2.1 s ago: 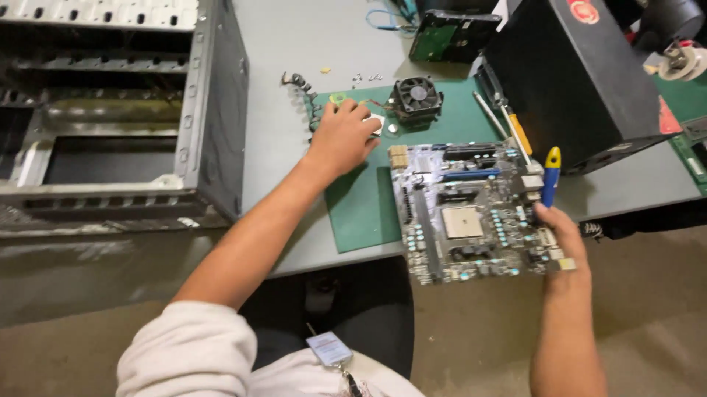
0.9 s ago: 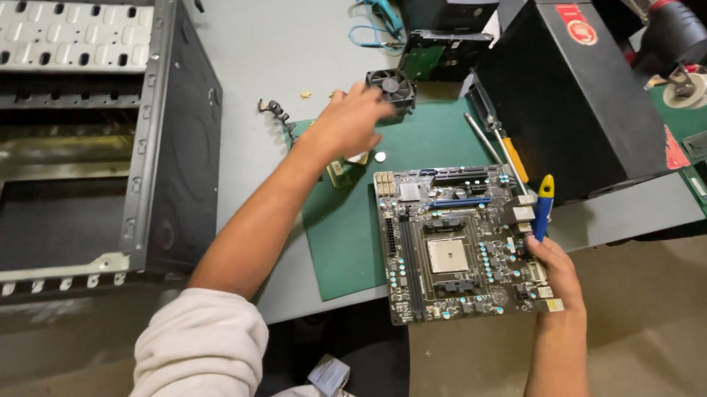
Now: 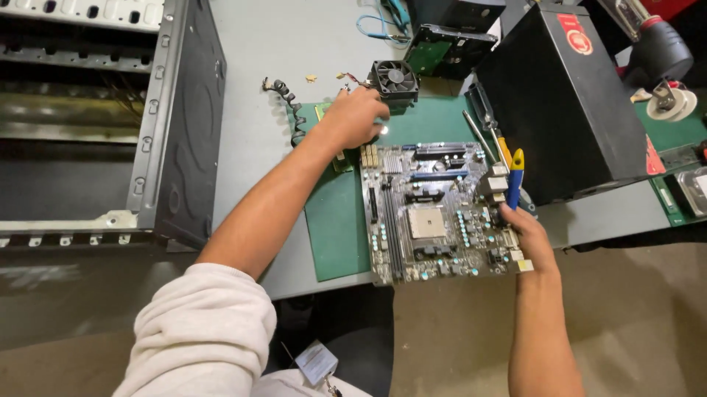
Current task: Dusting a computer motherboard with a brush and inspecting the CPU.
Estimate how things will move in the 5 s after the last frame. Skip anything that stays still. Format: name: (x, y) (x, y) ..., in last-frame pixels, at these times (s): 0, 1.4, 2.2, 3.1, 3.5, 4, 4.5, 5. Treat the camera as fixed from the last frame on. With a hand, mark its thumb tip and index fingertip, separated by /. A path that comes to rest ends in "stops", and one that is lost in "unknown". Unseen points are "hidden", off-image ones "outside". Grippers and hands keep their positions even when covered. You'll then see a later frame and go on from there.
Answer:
computer motherboard: (440, 212) (419, 196) stops
blue and yellow paintbrush: (514, 194) (539, 157) (438, 195) (434, 186) (438, 187) (426, 185) (439, 185) (394, 197)
square CPU chip: hidden (356, 158) (362, 165) (360, 167) (361, 169) (357, 167) (350, 171) (354, 177)
left hand: (380, 127)/(385, 122) (335, 151)/(349, 142) (344, 157)/(353, 142) (341, 157)/(354, 143) (343, 157)/(354, 143) (339, 157)/(346, 141) (325, 160)/(336, 137) (319, 159)/(337, 145)
right hand: (508, 208)/(500, 208) (516, 158)/(521, 190) (383, 182)/(383, 192) (391, 162)/(388, 184) (392, 158)/(387, 179) (384, 160)/(380, 164) (397, 172)/(386, 184) (347, 208)/(361, 144)

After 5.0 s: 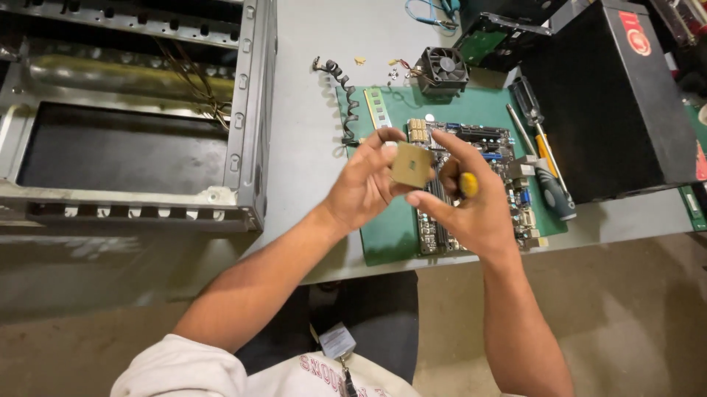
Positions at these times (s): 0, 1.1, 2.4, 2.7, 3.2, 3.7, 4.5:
blue and yellow paintbrush: (465, 187) (491, 188) (617, 200) (612, 200) (607, 198) (595, 197) (577, 199)
square CPU chip: (411, 165) (432, 186) (423, 183) (424, 184) (427, 185) (428, 181) (405, 150)
left hand: (392, 145)/(405, 132) (401, 180)/(423, 160) (397, 180)/(422, 163) (397, 179)/(422, 164) (402, 180)/(422, 165) (403, 175)/(421, 163) (413, 165)/(365, 142)
right hand: (413, 196)/(436, 133) (438, 215)/(432, 175) (674, 160)/(602, 172) (664, 160)/(595, 173) (657, 163)/(590, 174) (644, 160)/(581, 171) (619, 161)/(562, 176)

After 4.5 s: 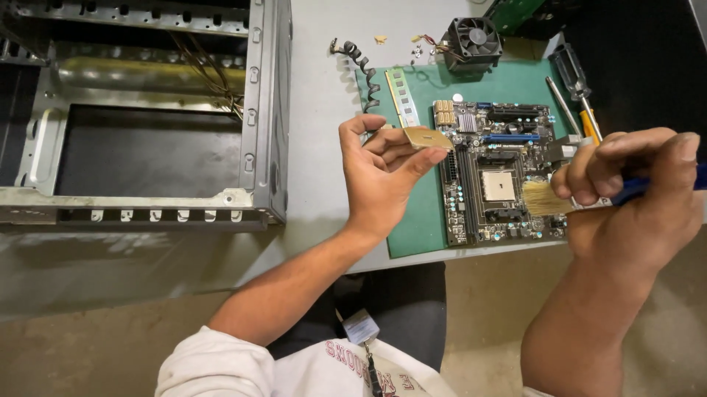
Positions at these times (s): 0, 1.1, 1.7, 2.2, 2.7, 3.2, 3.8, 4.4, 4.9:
blue and yellow paintbrush: (630, 191) (641, 204) (673, 192) (674, 219) outside (657, 236) (680, 182) (624, 204) (562, 219)
square CPU chip: (428, 138) (455, 177) (473, 180) (476, 191) (565, 347) (472, 182) (460, 174) (459, 164) (447, 159)
left hand: (436, 154)/(384, 130) (468, 198)/(440, 131) (470, 207)/(445, 137) (475, 224)/(447, 125) (493, 370)/(500, 282) (459, 215)/(454, 135) (456, 201)/(455, 138) (458, 195)/(458, 134) (452, 188)/(432, 135)
right hand: (687, 146)/(611, 163) (559, 156)/(528, 168) (607, 152)/(557, 175) (666, 169)/(610, 198) (701, 190)/(652, 204) (564, 224)/(562, 198) (551, 162)/(542, 163) (529, 171)/(520, 161) (490, 181)/(493, 171)

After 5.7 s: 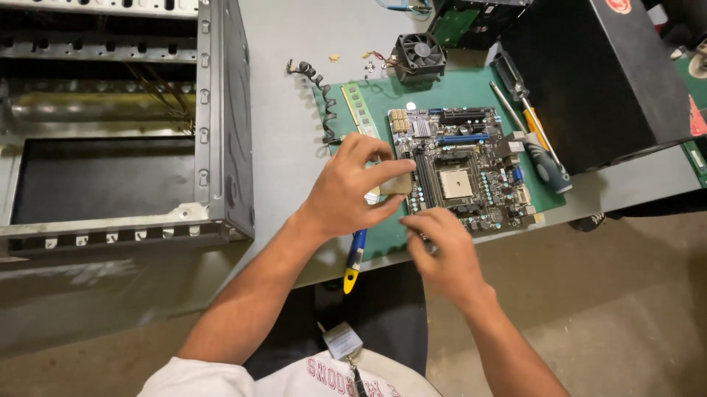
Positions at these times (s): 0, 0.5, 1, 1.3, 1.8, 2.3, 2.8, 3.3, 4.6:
square CPU chip: (395, 183) (408, 193) (412, 206) (419, 215) (439, 271) (462, 254) (508, 243) (502, 205) (457, 186)
left hand: (401, 190)/(414, 164) (395, 189)/(429, 163) (406, 211)/(433, 171) (414, 238)/(438, 177) (431, 287)/(477, 249) (463, 274)/(483, 209) (492, 180)/(496, 166) (469, 166)/(465, 169) (455, 162)/(450, 164)
right hand: (409, 231)/(401, 222) (429, 206)/(426, 198) (427, 210)/(426, 217) (435, 218)/(433, 225) (446, 262)/(449, 263) (473, 287)/(468, 233) (514, 266)/(520, 223) (508, 226)/(509, 195) (468, 198)/(463, 186)

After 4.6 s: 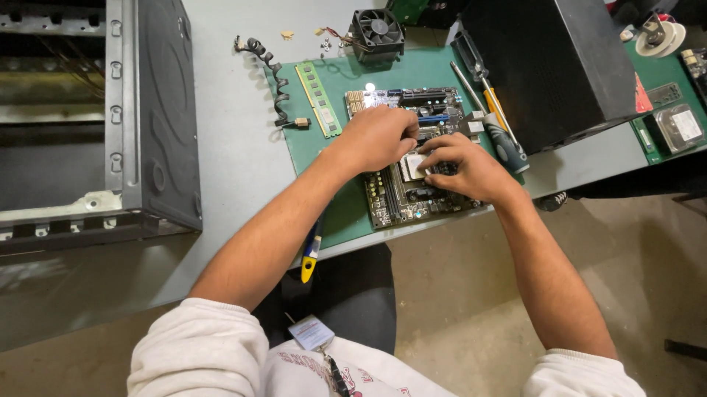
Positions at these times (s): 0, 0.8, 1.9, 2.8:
left hand: (412, 141)/(408, 143) (414, 142)/(410, 142) (402, 147)/(425, 134) (281, 80)/(293, 70)
right hand: (427, 178)/(422, 167) (423, 179)/(416, 169) (445, 162)/(431, 153) (379, 221)/(361, 197)

